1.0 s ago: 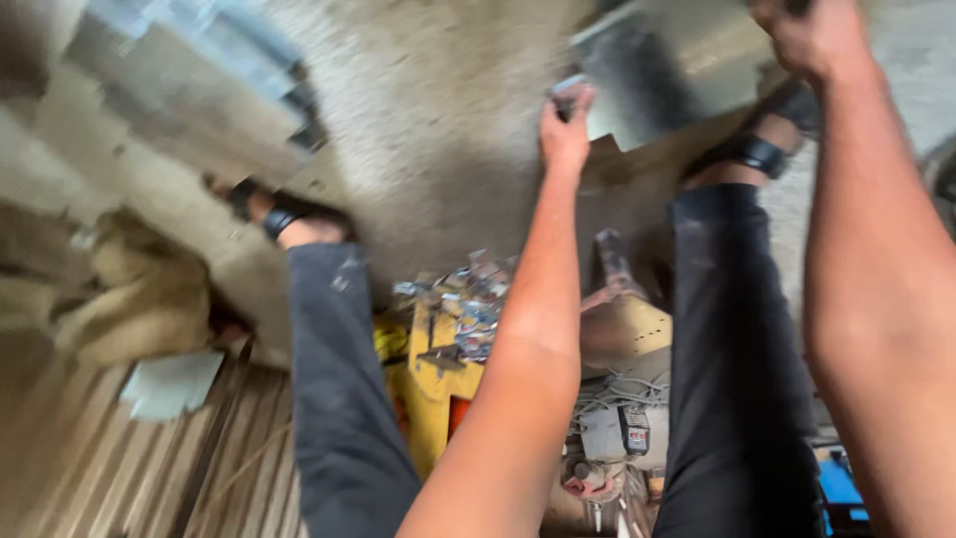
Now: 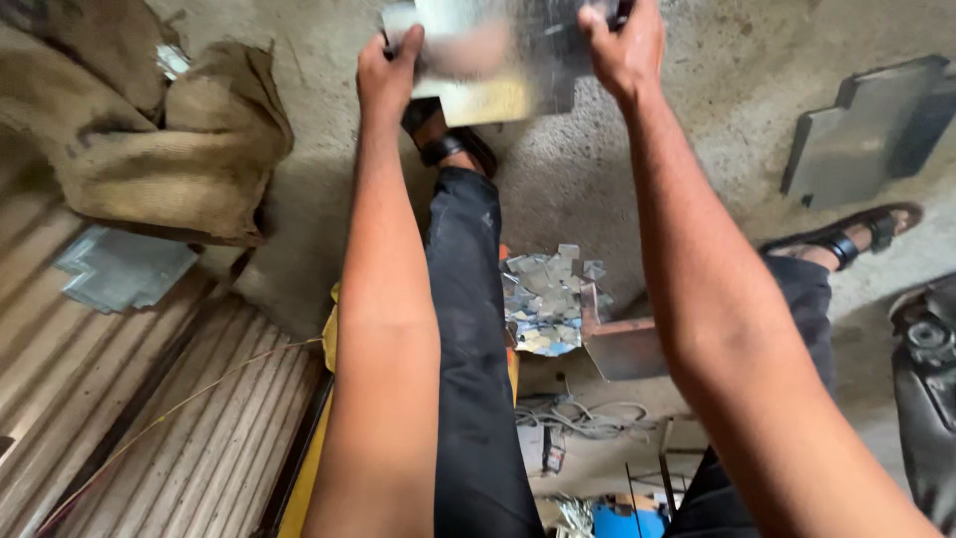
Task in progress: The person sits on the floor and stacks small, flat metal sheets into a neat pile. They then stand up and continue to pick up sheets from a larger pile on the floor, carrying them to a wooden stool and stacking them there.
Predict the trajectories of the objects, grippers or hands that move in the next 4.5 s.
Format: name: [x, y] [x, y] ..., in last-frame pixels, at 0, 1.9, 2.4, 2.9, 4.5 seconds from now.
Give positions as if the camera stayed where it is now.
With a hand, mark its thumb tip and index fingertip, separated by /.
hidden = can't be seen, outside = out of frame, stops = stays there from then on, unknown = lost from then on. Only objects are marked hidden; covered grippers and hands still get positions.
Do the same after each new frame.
notched flat metal sheet: [490, 57] outside outside outside hidden
notched flat metal sheet: [869, 131] hidden hidden [947, 260] [485, 105]
left hand: [422, 39]/[400, 43] [944, 156]/outside [657, 26]/outside [761, 149]/[766, 108] [425, 67]/[356, 50]

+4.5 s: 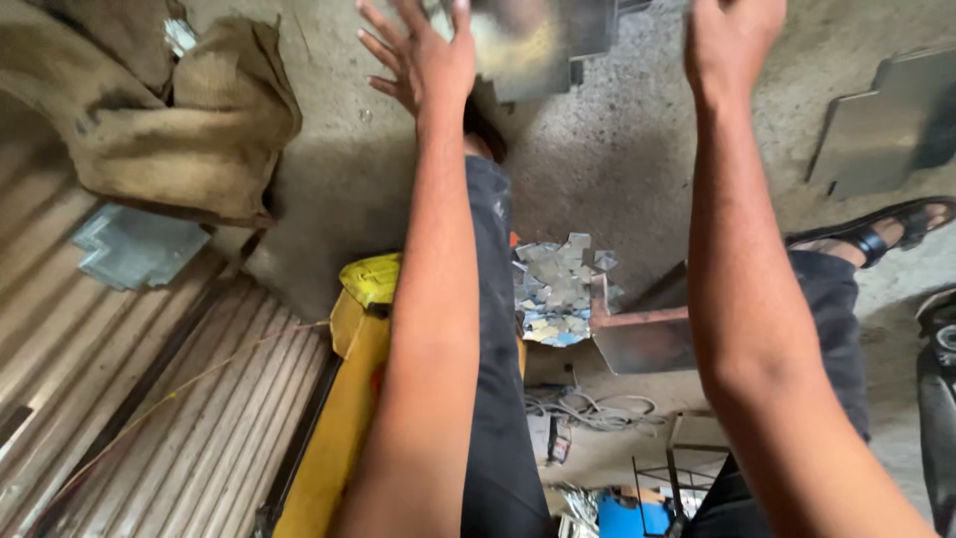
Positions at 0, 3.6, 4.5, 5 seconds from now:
notched flat metal sheet: [526, 42] [505, 24] [505, 24] hidden
notched flat metal sheet: [889, 124] outside [640, 190] [471, 57]
left hand: [457, 14]/outside [923, 157]/outside [545, 161]/[554, 156] [429, 65]/[394, 56]

